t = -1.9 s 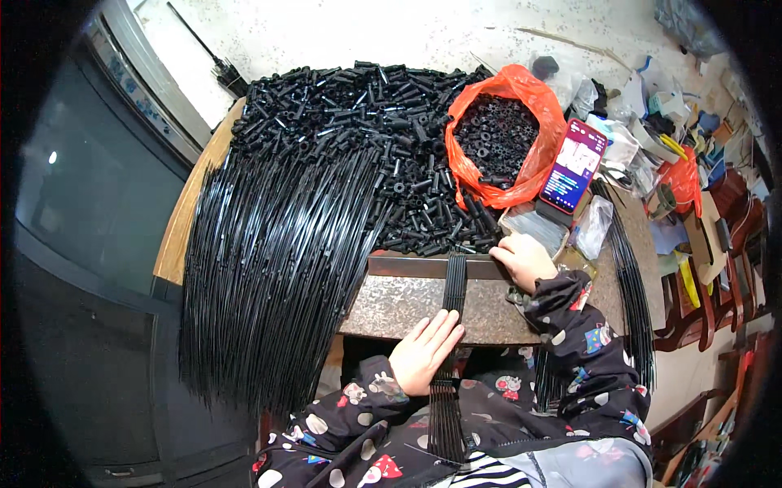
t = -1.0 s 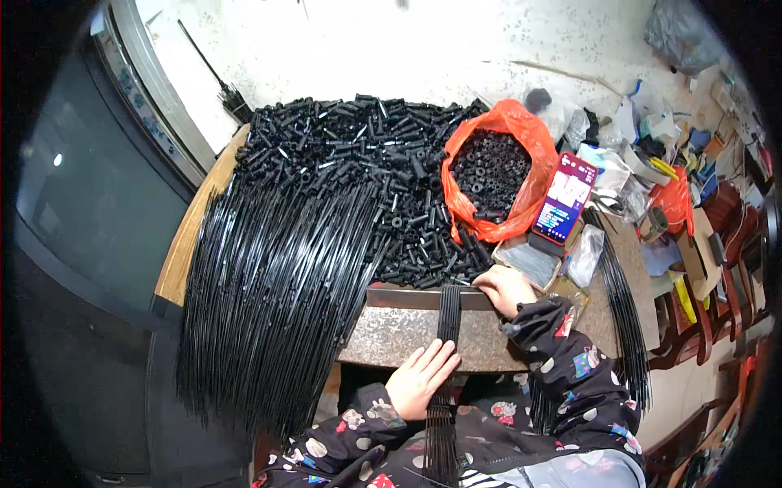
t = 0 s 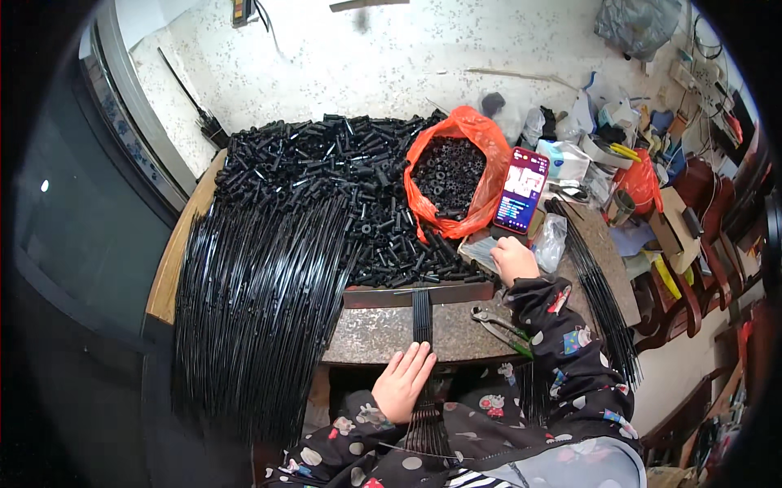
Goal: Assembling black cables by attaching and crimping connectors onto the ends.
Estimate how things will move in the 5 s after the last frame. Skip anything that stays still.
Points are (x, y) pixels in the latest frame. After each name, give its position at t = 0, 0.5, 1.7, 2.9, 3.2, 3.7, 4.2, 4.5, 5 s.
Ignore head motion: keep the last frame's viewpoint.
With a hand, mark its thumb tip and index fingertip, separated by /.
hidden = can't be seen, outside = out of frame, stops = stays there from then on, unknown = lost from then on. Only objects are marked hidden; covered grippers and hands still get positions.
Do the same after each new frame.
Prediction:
bundle of thin black rods: (424, 378) (421, 377) (424, 383) (474, 461) (549, 459) (499, 354) (430, 408) (440, 395) (453, 367)
left hand: (430, 401)/(439, 368) (434, 410)/(436, 365) (434, 413)/(440, 368) (442, 433)/(453, 403) (455, 433)/(463, 420) (447, 399)/(483, 396) (459, 360)/(465, 343) (452, 401)/(483, 349) (405, 192)/(399, 187)
right hand: (503, 271)/(505, 268) (464, 299)/(455, 293) (454, 299)/(447, 294) outside outside/(631, 462) (580, 313)/(556, 313) (447, 386)/(433, 383) (462, 355)/(453, 353) (464, 337)/(453, 337)

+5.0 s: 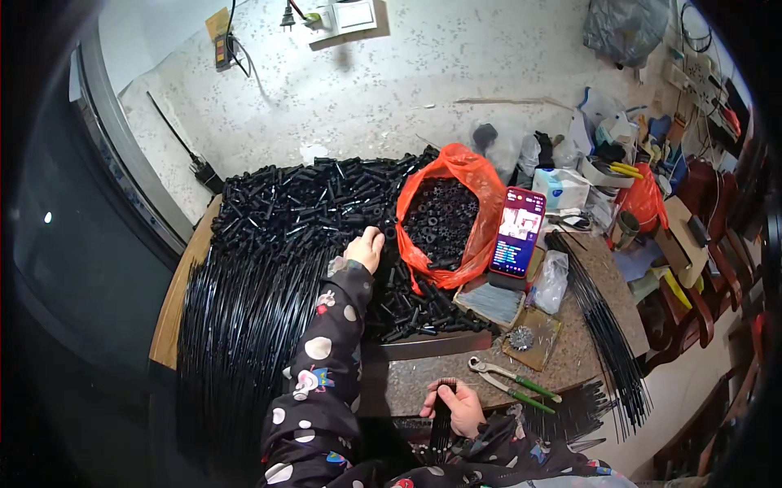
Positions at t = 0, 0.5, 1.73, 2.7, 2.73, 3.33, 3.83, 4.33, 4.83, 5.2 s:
bundle of thin black rods: (441, 429) (425, 482) outside outside outside outside outside stops
thin silver wire: hidden (421, 418) (433, 436) (434, 421) (438, 423) (429, 435) (425, 431) (424, 431) stops
short black plastic connector: hidden (348, 332) (327, 396) (383, 418) (383, 422) (390, 427) (406, 423) (405, 427) stops
long black plastic sleeve connector: hidden (334, 338) (326, 392) (376, 418) (377, 421) (380, 432) (373, 425) (372, 426) (370, 426) (366, 429)
left hand: (391, 251)/(386, 244) (354, 345)/(364, 339) (351, 411)/(348, 404) (391, 418)/(384, 413) (391, 425)/(386, 420) (416, 445)/(415, 443) (407, 442)/(414, 428) (407, 447)/(411, 434) stops
right hand: (452, 400)/(441, 400) (442, 433)/(433, 432) (442, 450)/(434, 448) (439, 436)/(434, 432) (438, 437)/(433, 434) (437, 448)/(432, 444) (429, 443)/(435, 435) (426, 446)/(432, 438) stops

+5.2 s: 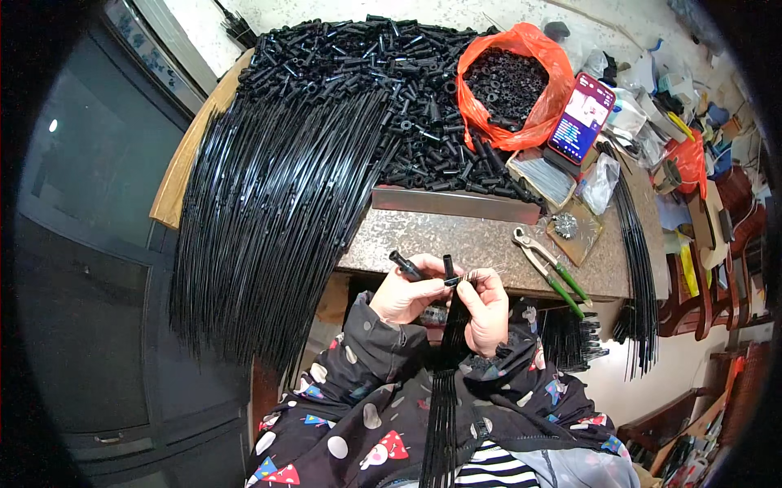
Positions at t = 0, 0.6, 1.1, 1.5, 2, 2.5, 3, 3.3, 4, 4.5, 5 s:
bundle of thin black rods: (445, 368) (444, 371) (456, 388) (464, 372) (451, 365) (446, 376) (447, 377) (449, 381) (453, 388) (450, 387) (449, 399)
thin silver wire: (470, 277) (469, 281) (477, 289) (475, 278) (462, 277) (456, 287) (451, 289) (454, 293) (470, 293) (471, 294) (470, 309)
short black plastic connector: (450, 271) (450, 271) (462, 283) (463, 271) (445, 273) (443, 280) (440, 282) (439, 294) (458, 293) (456, 297) (450, 320)
long black plastic sleeve connector: (406, 266) (404, 270) (430, 297) (425, 273) (407, 276) (402, 279) (398, 283) (398, 290) (455, 259) (459, 265) (447, 292)
left hand: (452, 298)/(456, 282) (449, 294)/(454, 278) (471, 314)/(463, 294) (468, 302)/(467, 285) (448, 304)/(454, 290) (445, 308)/(449, 297) (441, 312)/(446, 302) (439, 325)/(442, 317) (472, 289)/(481, 270) (467, 297)/(468, 279) (461, 317)/(461, 310)
right hand: (471, 296)/(478, 290) (470, 298)/(475, 290) (479, 312)/(487, 303) (482, 297)/(483, 292) (465, 300)/(449, 300) (466, 311)/(444, 294) (458, 315)/(442, 312) (458, 321)/(442, 316) (476, 319)/(467, 320) (471, 319)/(463, 316) (467, 340)/(453, 338)

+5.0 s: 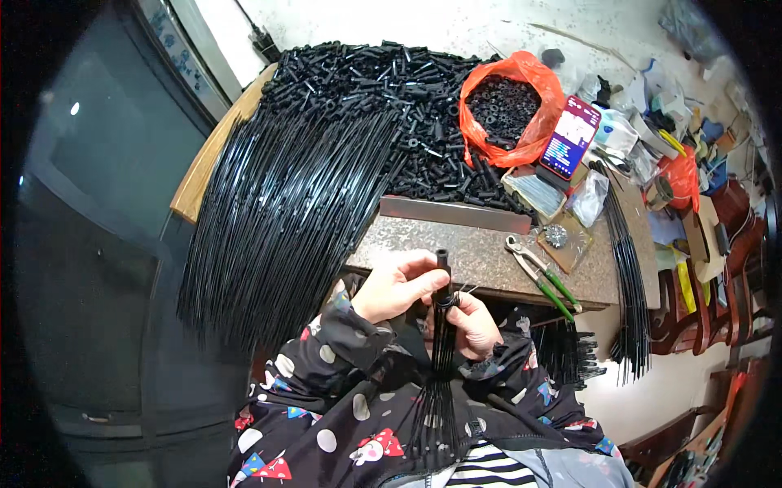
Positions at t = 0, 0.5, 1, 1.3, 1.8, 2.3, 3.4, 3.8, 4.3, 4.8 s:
bundle of thin black rods: (441, 376) (439, 377) (431, 369) (433, 363) (465, 339) (455, 277) (444, 280) (460, 262) (455, 289) (385, 273)
long black plastic sleeve connector: (442, 271) (437, 269) (457, 275) (463, 280) (476, 299) (475, 255) (456, 254) (465, 240) (470, 275) (401, 251)
green-handled pincers: (539, 272) (539, 272) (539, 272) (539, 272) (539, 272) (539, 272) (539, 272) (539, 272) (530, 275) (503, 299)
left hand: (454, 293)/(454, 289) (445, 297)/(449, 293) (453, 333)/(456, 297) (455, 321)/(457, 301) (465, 318)/(475, 306) (483, 299)/(483, 280) (481, 293)/(482, 287) (483, 291)/(494, 269) (493, 319)/(488, 289) (461, 348)/(395, 207)
right hand: (459, 319)/(447, 319) (452, 319)/(448, 320) (466, 317)/(457, 312) (470, 322)/(458, 310) (469, 335)/(464, 321) (478, 305)/(485, 292) (466, 299)/(490, 269) (489, 297)/(498, 290) (551, 339)/(552, 312) (537, 393)/(543, 378)

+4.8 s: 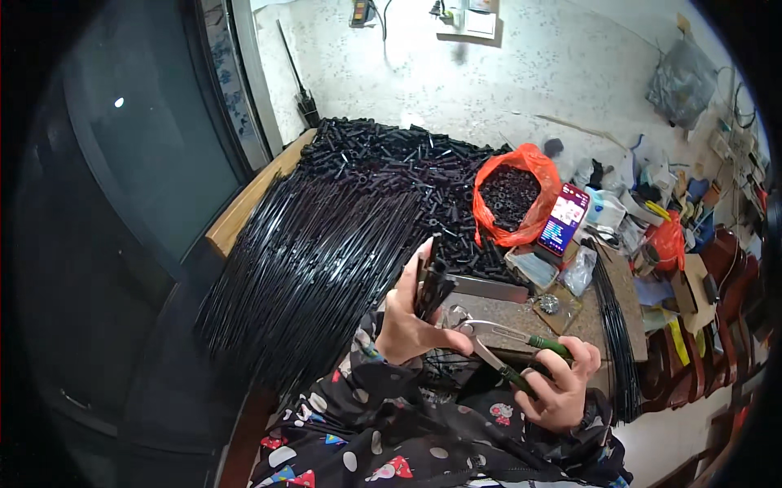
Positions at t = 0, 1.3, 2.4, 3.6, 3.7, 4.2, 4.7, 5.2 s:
bundle of thin black rods: (428, 303) (416, 307) (431, 303) (417, 305) (420, 306) (437, 302) (434, 294) (447, 312)
long black plastic sleeve connector: (440, 288) (429, 283) (441, 273) (427, 286) (430, 286) (452, 285) (448, 276) (470, 294)
green-handled pincers: (503, 346) (478, 364) (463, 368) (505, 336) (506, 337) (479, 374) (469, 373) (493, 387)
left hand: (478, 357)/(437, 259) (456, 367)/(453, 308) (487, 340)/(474, 317) (446, 334)/(445, 320) (447, 332)/(447, 317) (457, 330)/(465, 316) (473, 304)/(465, 300) (483, 372)/(475, 315)
right hand: (535, 406)/(538, 388) (497, 421)/(489, 407) (457, 414)/(453, 406) (560, 369)/(556, 361) (562, 366)/(557, 359) (512, 403)/(502, 417) (498, 423)/(485, 417) (493, 437)/(491, 440)

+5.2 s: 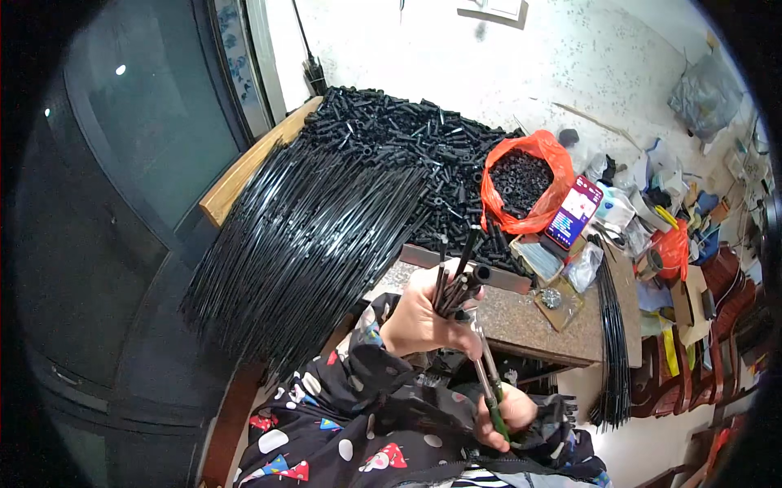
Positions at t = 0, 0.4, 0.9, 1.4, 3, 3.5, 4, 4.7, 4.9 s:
bundle of thin black rods: (448, 300) (426, 291) (440, 300) (454, 259) (489, 325) (480, 328) (446, 300) (447, 302) (430, 305)
long black plastic sleeve connector: (474, 282) (449, 271) (459, 286) (465, 266) (506, 316) (491, 325) (459, 289) (469, 297) (444, 294)
green-handled pincers: (489, 376) (485, 350) (483, 361) (545, 291) (574, 287) (563, 273) (487, 363) (498, 358) (496, 360)
left hand: (484, 367)/(479, 305) (479, 352)/(465, 301) (496, 344)/(476, 313) (505, 304)/(495, 269) (535, 367)/(526, 303) (517, 356)/(515, 301) (496, 345)/(487, 312) (499, 330)/(483, 313) (497, 340)/(482, 313)
right hand: (488, 432)/(486, 434) (501, 390)/(496, 368) (495, 408)/(471, 384) (538, 329)/(538, 327) (517, 345)/(531, 330) (514, 345)/(524, 323) (498, 405)/(483, 382) (516, 397)/(502, 366) (504, 398)/(498, 358)

